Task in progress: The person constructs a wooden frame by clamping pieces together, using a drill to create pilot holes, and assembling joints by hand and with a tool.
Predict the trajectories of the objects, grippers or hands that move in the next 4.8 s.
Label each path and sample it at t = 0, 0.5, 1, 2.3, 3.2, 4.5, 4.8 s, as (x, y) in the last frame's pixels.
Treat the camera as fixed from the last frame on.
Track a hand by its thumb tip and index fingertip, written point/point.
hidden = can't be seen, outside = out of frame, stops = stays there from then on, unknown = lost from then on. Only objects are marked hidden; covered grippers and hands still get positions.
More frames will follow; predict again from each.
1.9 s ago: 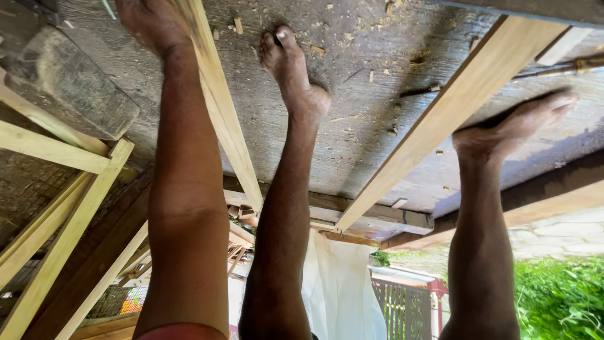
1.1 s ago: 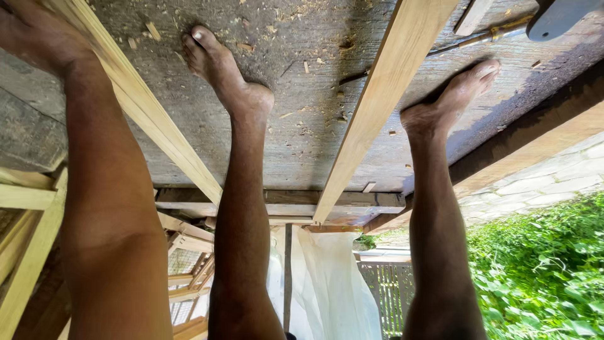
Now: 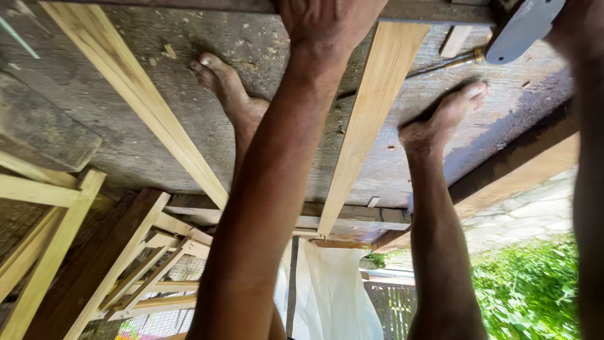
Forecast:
long metal rod tool with yellowish handle: (444, 64) (452, 55) (472, 77) (489, 120) outside (480, 125) (464, 109)
right hand: (480, 83)/(460, 68) (507, 44)/(543, 39) (568, 72)/outside (484, 197)/(482, 186) outside (472, 199)/(462, 193) (447, 169)/(449, 162)

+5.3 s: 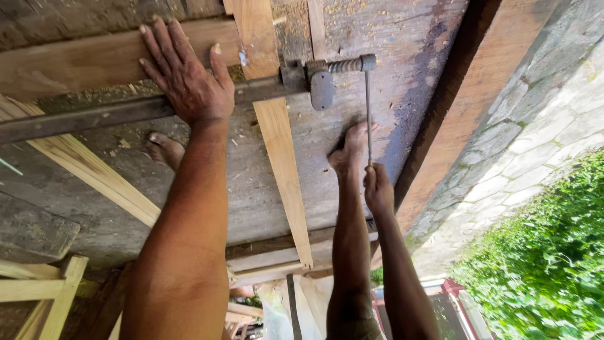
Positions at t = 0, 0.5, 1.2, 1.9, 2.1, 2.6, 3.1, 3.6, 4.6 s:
long metal rod tool with yellowish handle: (369, 127) (372, 131) (461, 84) outside (399, 4) (386, 71) (375, 130) (366, 133) (363, 116)
left hand: (214, 45)/(167, 17) (212, 50)/(169, 21) (215, 52)/(170, 22) (216, 59)/(173, 29) (215, 55)/(169, 26) (213, 49)/(167, 18) (213, 50)/(168, 21) (208, 51)/(162, 21) (211, 52)/(166, 24)
right hand: (369, 170)/(368, 169) (368, 175)/(371, 173) (381, 112)/(387, 106) (361, 114)/(367, 113) (360, 111)/(366, 111) (352, 102)/(352, 100) (375, 171)/(377, 179) (367, 184)/(366, 192) (347, 161)/(353, 156)

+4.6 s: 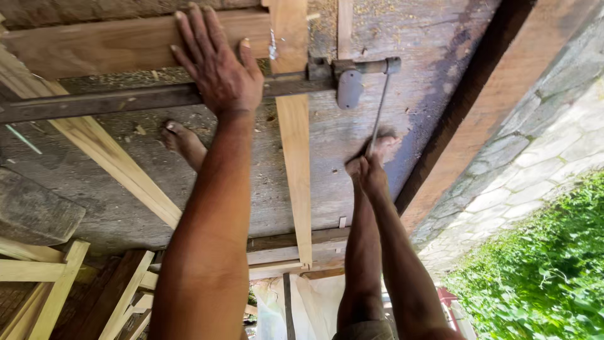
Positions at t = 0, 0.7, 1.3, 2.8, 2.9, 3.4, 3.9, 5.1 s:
long metal rod tool with yellowish handle: (379, 115) (430, 112) (420, 15) (419, 92) (399, 106) (386, 135) (386, 131) (380, 118)
right hand: (360, 159)/(365, 155) (507, 148)/(511, 144) (370, 106)/(382, 114) (368, 129)/(371, 137) (391, 152)/(393, 161) (387, 188)/(382, 198) (385, 185)/(379, 196) (376, 157)/(378, 155)

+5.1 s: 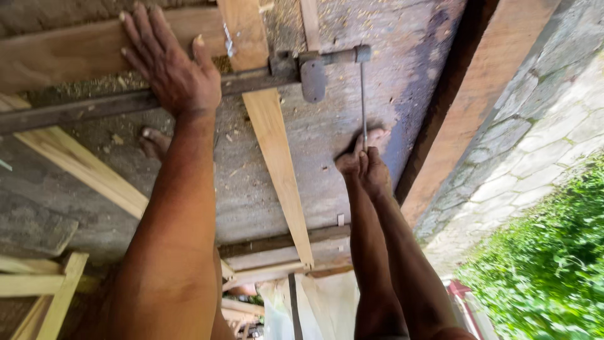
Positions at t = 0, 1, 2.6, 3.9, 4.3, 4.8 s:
long metal rod tool with yellowish handle: (364, 111) (373, 118) (331, 102) stops
left hand: (197, 39)/(149, 7) (198, 33)/(152, 2) (200, 49)/(182, 32) (129, 304)/(139, 284) outside unknown
right hand: (362, 152)/(365, 150) (395, 187)/(400, 156) (367, 127)/(379, 123) (342, 288)/(394, 225) unknown

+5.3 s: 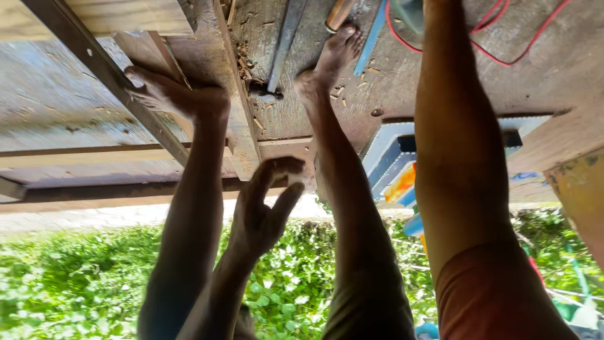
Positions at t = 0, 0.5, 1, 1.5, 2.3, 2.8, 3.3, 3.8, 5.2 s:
dark green electric drill with red cord: (410, 13) (374, 96) (172, 171) (102, 159) (102, 154) (78, 146) (83, 142) (84, 139) (100, 116)
left hand: (297, 185)/(296, 166) (292, 174)/(285, 143) (145, 154)/(165, 124) (81, 159)/(110, 121) (88, 150)/(119, 116) (82, 134)/(109, 116) (86, 129)/(114, 110) (86, 128)/(124, 104) (104, 106)/(130, 89)
right hand: outside (368, 101)/(391, 75) (234, 227)/(233, 195) (172, 212)/(165, 187) (163, 207)/(157, 184) (132, 202)/(123, 176) (136, 199)/(127, 175) (133, 196)/(124, 167) (152, 170)/(138, 142)

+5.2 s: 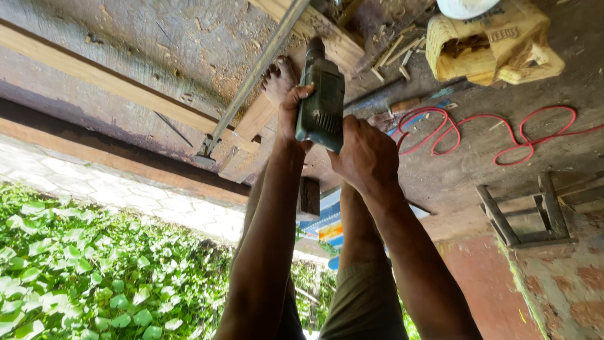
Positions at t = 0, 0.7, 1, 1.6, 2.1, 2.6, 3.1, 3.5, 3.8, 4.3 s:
dark green electric drill with red cord: (321, 99) (339, 131) (339, 124) (339, 119) (337, 105) (336, 103) (336, 102) (334, 81) (341, 101) (353, 204)
left hand: (309, 90)/(325, 88) (333, 126)/(329, 95) (335, 116)/(329, 89) (335, 110)/(328, 88) (329, 89)/(330, 86) (325, 87)/(330, 81) (325, 86)/(350, 85) (322, 70)/(342, 71) (323, 90)/(333, 85) (350, 196)/(331, 163)
right hand: (333, 152)/(349, 133) (341, 185)/(361, 174) (343, 174)/(362, 162) (343, 170)/(363, 160) (344, 157)/(369, 145) (345, 154)/(367, 142) (341, 147)/(366, 139) (342, 130)/(364, 117) (344, 148)/(364, 137) (366, 255)/(381, 246)

